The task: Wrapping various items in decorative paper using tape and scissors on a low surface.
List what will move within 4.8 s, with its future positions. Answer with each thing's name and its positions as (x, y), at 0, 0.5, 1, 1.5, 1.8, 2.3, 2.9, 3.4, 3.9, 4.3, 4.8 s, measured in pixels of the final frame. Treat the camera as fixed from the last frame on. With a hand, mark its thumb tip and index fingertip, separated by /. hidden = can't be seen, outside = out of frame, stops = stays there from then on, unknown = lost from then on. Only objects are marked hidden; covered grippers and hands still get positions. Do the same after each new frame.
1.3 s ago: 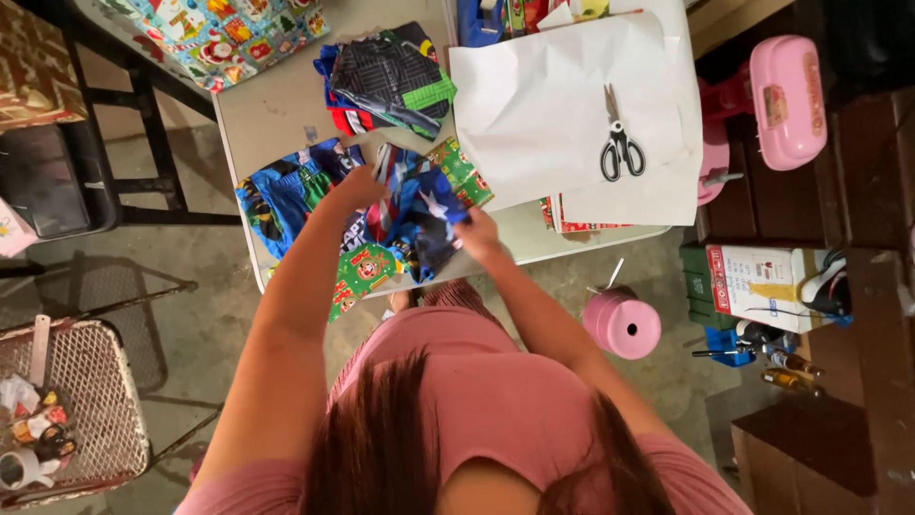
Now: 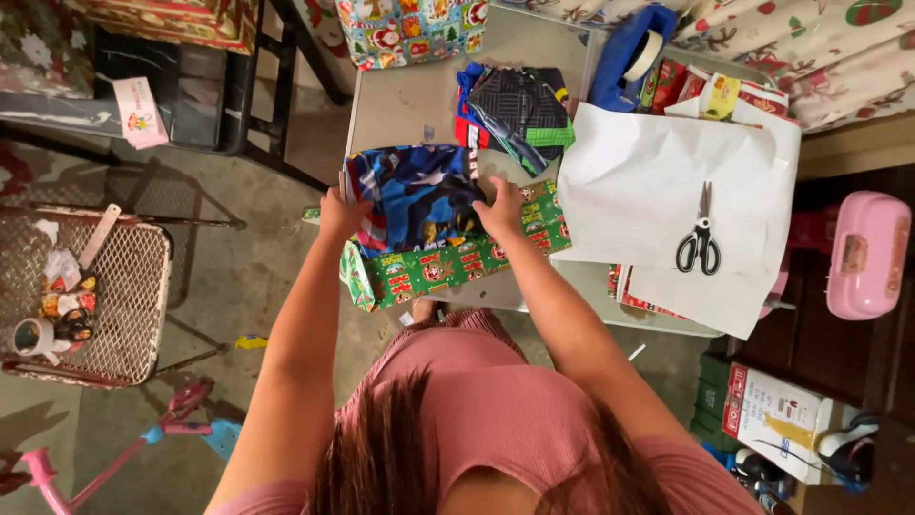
blue superhero-print garment: (413, 197) (414, 195) (429, 195) (467, 221) (496, 239) (492, 221) (474, 239) (473, 248) (476, 244) stops
left hand: (374, 206)/(346, 194) (387, 198)/(368, 196) (401, 209)/(392, 188) (431, 227)/(440, 166) (470, 250)/(481, 216) (448, 267)/(458, 257) (458, 230)/(441, 216) (459, 243)/(467, 220) (451, 243)/(458, 189) (469, 250)/(469, 234) (466, 237)/(471, 233)
right hand: (475, 204)/(490, 179) (449, 216)/(458, 193) (452, 201)/(462, 147) (477, 214)/(480, 182) (517, 234)/(515, 204) (497, 282)/(498, 257) (493, 233)/(510, 224) (482, 250)/(487, 196) (486, 234)/(498, 207) (498, 220)/(499, 209) (488, 246)/(486, 252)

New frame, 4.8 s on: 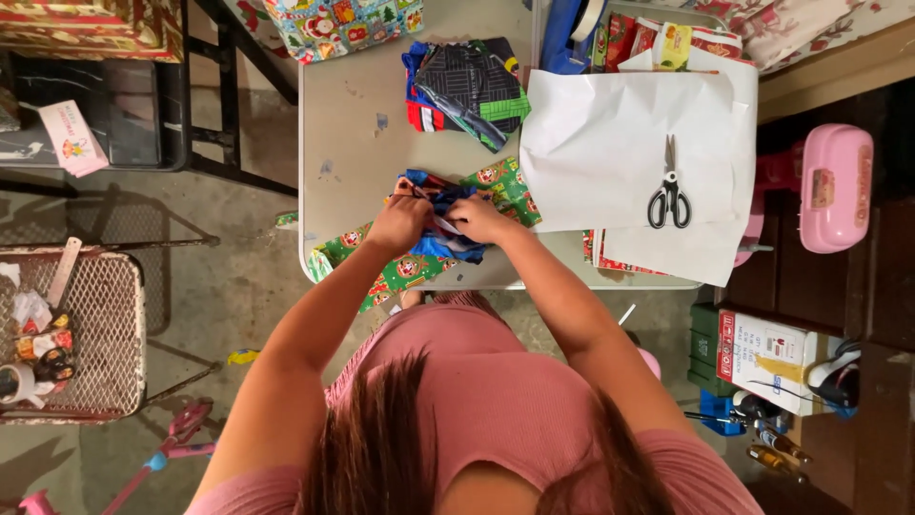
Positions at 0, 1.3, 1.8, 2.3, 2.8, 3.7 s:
blue superhero-print garment: (442, 219) (445, 219) (439, 223) (455, 245) (570, 214) (619, 164)
green Christmas wrapping paper sleeve: (410, 259) (410, 259) (410, 259) (410, 259) (427, 234) (455, 228)
left hand: (425, 213)/(430, 209) (441, 189)/(427, 177) (429, 262)/(448, 192) (448, 249)/(454, 222) (529, 200)/(486, 177) (528, 200)/(521, 197)
right hand: (449, 220)/(448, 226) (457, 206)/(469, 204) (432, 235)/(451, 195) (451, 252)/(455, 207) (572, 218)/(576, 207) (627, 157)/(618, 157)

